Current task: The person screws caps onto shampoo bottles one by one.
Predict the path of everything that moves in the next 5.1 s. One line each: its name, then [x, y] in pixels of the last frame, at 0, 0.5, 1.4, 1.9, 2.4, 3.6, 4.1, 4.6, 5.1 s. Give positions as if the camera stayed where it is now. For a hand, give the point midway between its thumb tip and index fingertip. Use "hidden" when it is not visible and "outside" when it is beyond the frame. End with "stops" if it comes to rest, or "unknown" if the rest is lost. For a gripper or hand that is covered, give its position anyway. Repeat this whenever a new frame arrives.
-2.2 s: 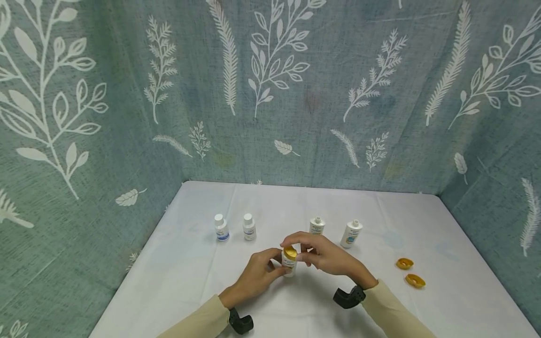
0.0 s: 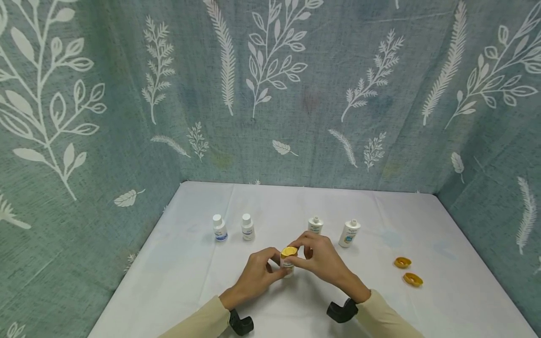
small white shampoo bottle with green label: [287, 265] [286, 265] [287, 265] [286, 260] [281, 235] [277, 227] stops
golden oval bottle cap: [289, 252] [288, 251] [288, 252] [287, 247] [282, 222] [277, 216] stops
left hand: [278, 265] [278, 264] [278, 264] [277, 260] [270, 236] [267, 231] [266, 231] [266, 242] [289, 246]
right hand: [276, 254] [275, 254] [277, 256] [281, 253] [275, 230] [270, 224] [273, 221] [287, 224] [317, 226]

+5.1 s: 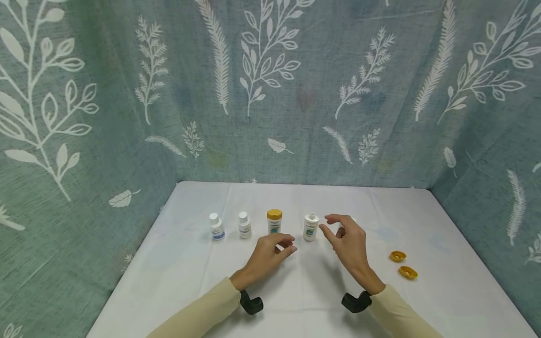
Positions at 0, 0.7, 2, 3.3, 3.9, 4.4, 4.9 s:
small white shampoo bottle with green label: [310, 227] [310, 227] [311, 228] [290, 256] [287, 263] stops
left hand: [285, 243] [294, 226] [300, 226] [279, 255] [277, 261] stops
right hand: [312, 223] [308, 221] [305, 221] [284, 249] [281, 256] [287, 255] [328, 252]

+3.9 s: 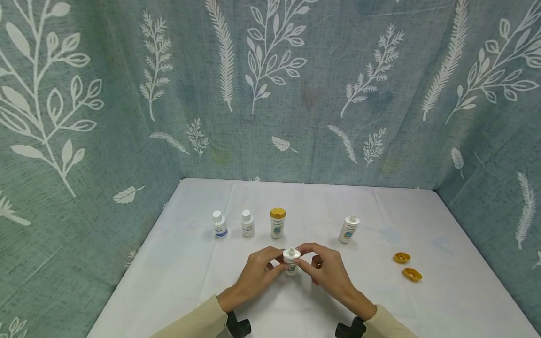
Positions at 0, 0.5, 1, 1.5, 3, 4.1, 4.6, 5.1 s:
golden oval bottle cap: [412, 274] [412, 274] [412, 274] hidden [402, 268] [360, 252] [345, 247] [329, 244]
right hand: [284, 256] [291, 255] [332, 252] [376, 259] [386, 269] [347, 253] [331, 248] [314, 245]

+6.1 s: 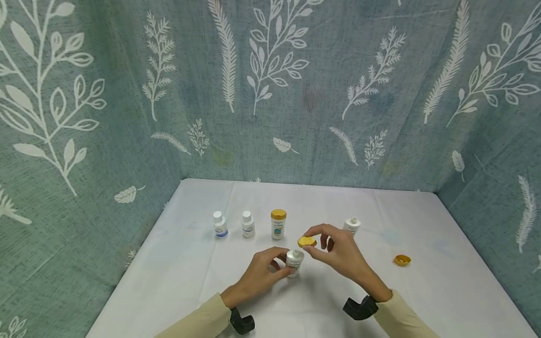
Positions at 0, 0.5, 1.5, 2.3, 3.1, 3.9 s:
golden oval bottle cap: [307, 241] [297, 249] stops
right hand: [295, 242] [286, 249] [282, 252] [287, 246] [290, 252] [286, 252]

